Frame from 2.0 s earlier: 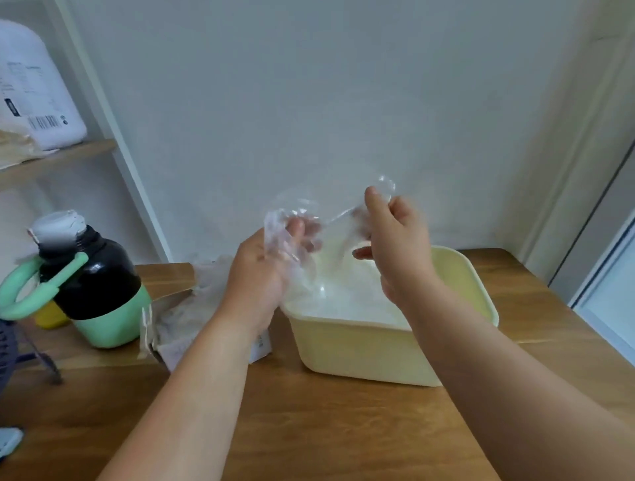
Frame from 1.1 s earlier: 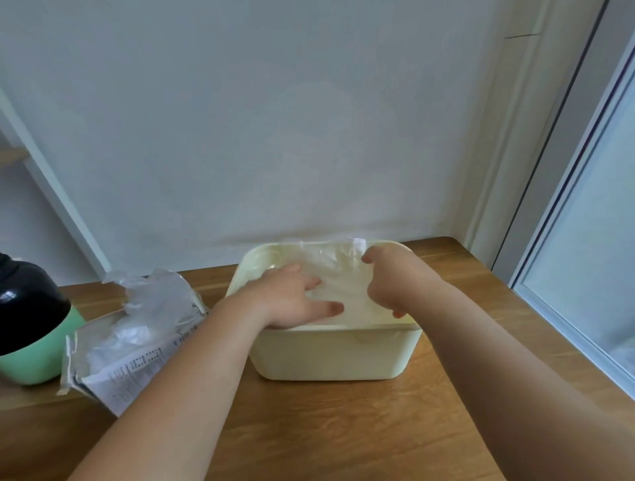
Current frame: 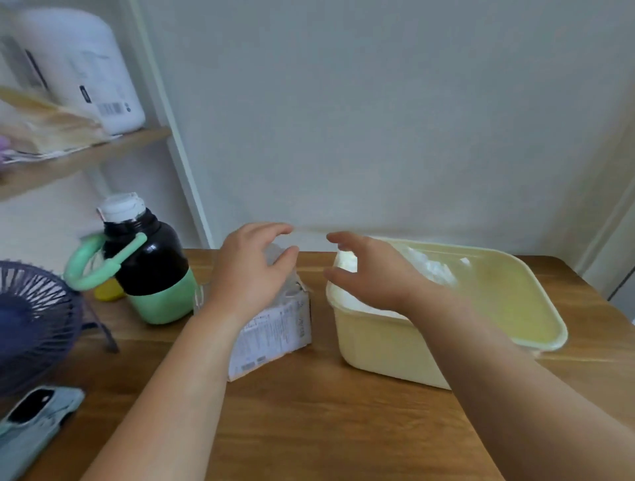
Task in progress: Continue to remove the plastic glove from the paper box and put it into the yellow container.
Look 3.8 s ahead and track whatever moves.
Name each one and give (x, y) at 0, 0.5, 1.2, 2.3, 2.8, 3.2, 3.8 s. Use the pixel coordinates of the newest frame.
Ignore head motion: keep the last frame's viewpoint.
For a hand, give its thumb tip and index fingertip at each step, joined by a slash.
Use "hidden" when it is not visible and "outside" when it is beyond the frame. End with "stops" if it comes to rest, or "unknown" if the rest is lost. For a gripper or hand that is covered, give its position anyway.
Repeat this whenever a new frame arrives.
clear plastic glove: hidden (271, 264) (262, 275) (267, 256) (357, 288) (333, 222) (373, 234)
left hand: (293, 244)/(291, 221) (266, 248)/(270, 238) (251, 259)/(255, 261) (264, 193)/(278, 200) (351, 198)/(375, 195) (304, 197)/(309, 193) (312, 174)/(320, 186)
right hand: (323, 264)/(322, 227) (283, 241)/(296, 260) (277, 260)/(266, 232) (287, 234)/(266, 139) (379, 242)/(337, 191) (374, 211)/(371, 251) (403, 233)/(405, 217)

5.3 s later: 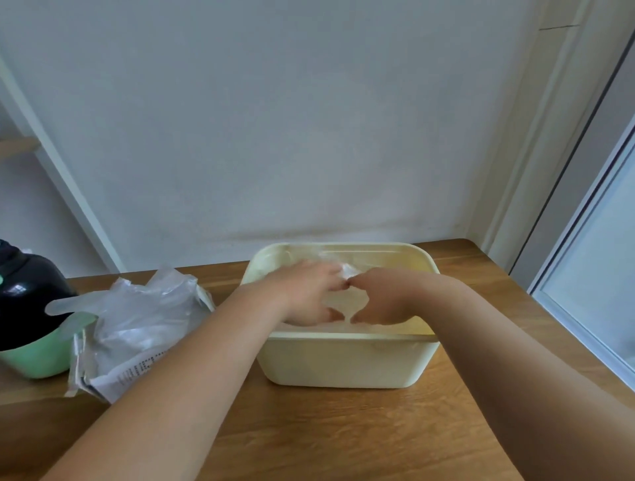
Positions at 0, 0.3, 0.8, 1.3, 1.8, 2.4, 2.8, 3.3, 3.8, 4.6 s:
clear plastic glove: hidden hidden hidden (115, 316) (113, 316) (154, 236) (179, 225) (219, 255) (267, 249) (335, 294)
left hand: (337, 310)/(349, 282) (314, 325)/(331, 301) (200, 254)/(210, 236) (161, 287)/(157, 269) (161, 298)/(152, 289) (191, 302)/(172, 289) (201, 240)/(207, 237) (220, 245)/(225, 242) (206, 215)/(198, 202) (339, 306)/(332, 303)
right hand: (350, 316)/(346, 282) (366, 326)/(362, 311) (254, 266)/(248, 252) (159, 302)/(177, 303) (167, 288)/(177, 270) (248, 209)/(246, 213) (270, 194)/(265, 224) (274, 203)/(278, 205) (332, 214)/(344, 217) (359, 281)/(340, 250)

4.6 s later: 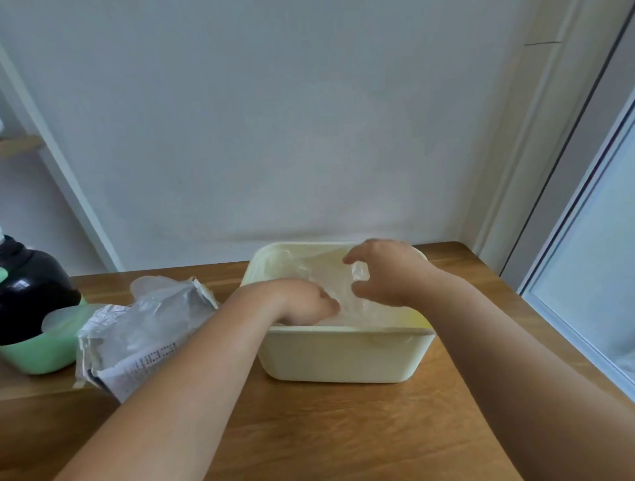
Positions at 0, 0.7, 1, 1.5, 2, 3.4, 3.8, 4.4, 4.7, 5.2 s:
clear plastic glove: (335, 288) (313, 272) (313, 272) (313, 272) hidden hidden hidden hidden hidden hidden
clear plastic glove: hidden hidden hidden (159, 290) (218, 242) (341, 278) (338, 298) (328, 279) stops
white paper glove box: (144, 355) (144, 355) (144, 355) (144, 355) (144, 355) (144, 355) (144, 355) (144, 355) (144, 355) (140, 373)
left hand: (337, 303)/(330, 301) (311, 267)/(305, 276) (208, 272)/(199, 236) (154, 247)/(164, 243) (189, 234)/(169, 213) (350, 286)/(343, 261) (333, 331)/(324, 299) (196, 274)/(199, 251) (178, 327)/(181, 309) (158, 353)/(164, 343)
right hand: (356, 279)/(339, 249) (325, 274)/(329, 250) (235, 270)/(235, 264) (174, 253)/(196, 222) (225, 228)/(250, 235) (338, 312)/(339, 265) (361, 334)/(351, 292) (231, 277)/(233, 247) (202, 283)/(184, 276) (201, 315)/(214, 323)

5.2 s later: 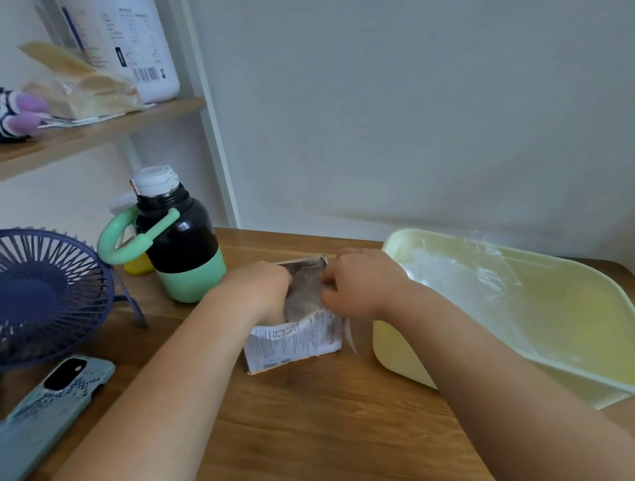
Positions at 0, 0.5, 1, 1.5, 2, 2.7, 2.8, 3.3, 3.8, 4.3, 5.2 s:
clear plastic glove: hidden hidden hidden hidden hidden (300, 259) (298, 261) (325, 234) (404, 207) (446, 239) (464, 269)
white paper glove box: (295, 329) (290, 334) (291, 336) (287, 334) (283, 332) (293, 331) (294, 329) (306, 334) (326, 331) stops
left hand: (282, 310)/(285, 302) (294, 277)/(296, 269) (290, 256)/(292, 246) (281, 280)/(289, 256) (256, 267)/(280, 251) (278, 270)/(280, 241) (287, 271)/(291, 262) (344, 296)/(321, 265) (413, 212)/(413, 204) (427, 211)/(440, 197) (421, 238)/(388, 186)
right hand: (326, 285)/(340, 295) (324, 286)/(340, 292) (297, 287)/(307, 284) (317, 261)/(320, 275) (299, 276)/(310, 247) (307, 265)/(320, 287) (309, 256)/(319, 280) (338, 202)/(331, 228) (420, 153)/(413, 146) (481, 223)/(500, 220) (521, 265)/(533, 233)

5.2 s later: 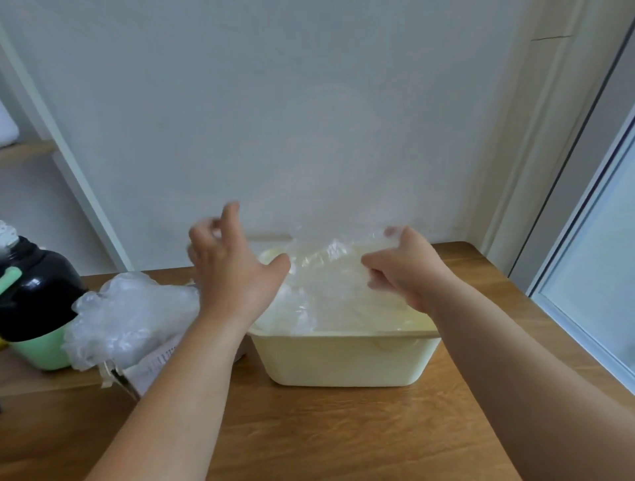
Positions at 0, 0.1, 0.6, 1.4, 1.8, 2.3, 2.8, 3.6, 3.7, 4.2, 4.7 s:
clear plastic glove: (327, 273) (340, 283) (329, 290) (320, 266) (320, 266) hidden hidden hidden hidden hidden hidden
clear plastic glove: hidden hidden hidden hidden (177, 304) (213, 234) (258, 244) (339, 279) (339, 282) (330, 283) (330, 283)
left hand: (281, 253)/(245, 210) (335, 252)/(318, 198) (327, 326)/(334, 295) (175, 308)/(181, 296) (170, 288)/(177, 287) (199, 301)/(195, 284) (246, 214)/(259, 211) (349, 305)/(342, 273) (348, 315)/(340, 286) (327, 278)/(327, 267) (166, 314)/(178, 304)
right hand: (367, 260)/(378, 232) (375, 273)/(384, 241) (338, 321)/(335, 274) (206, 271)/(205, 266) (180, 302)/(177, 296) (241, 200)/(238, 217) (300, 202)/(303, 181) (389, 285)/(387, 218) (373, 278)/(346, 234) (340, 290)/(339, 264) (200, 285)/(185, 284)

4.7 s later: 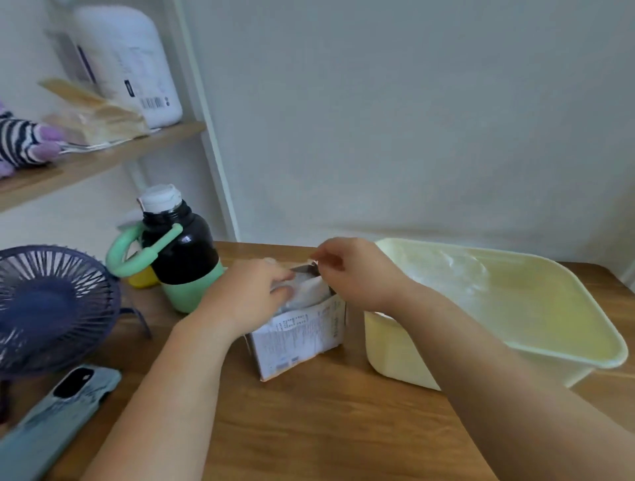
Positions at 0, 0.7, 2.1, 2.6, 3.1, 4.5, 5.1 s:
clear plastic glove: hidden (297, 278) (449, 226) (467, 289) (454, 303) (442, 279) (442, 279)
clear plastic glove: hidden hidden hidden hidden hidden (296, 278) (293, 261)
left hand: (289, 284)/(296, 277) (308, 272)/(311, 267) (396, 228)/(382, 211) (454, 310)/(454, 292) (433, 330)/(436, 304) (312, 259)/(315, 249) (278, 243)/(282, 249)
right hand: (324, 263)/(307, 260) (307, 273)/(305, 287) (490, 229)/(497, 214) (503, 281)/(502, 236) (482, 336)/(469, 323) (305, 269)/(311, 287) (306, 254)/(314, 272)

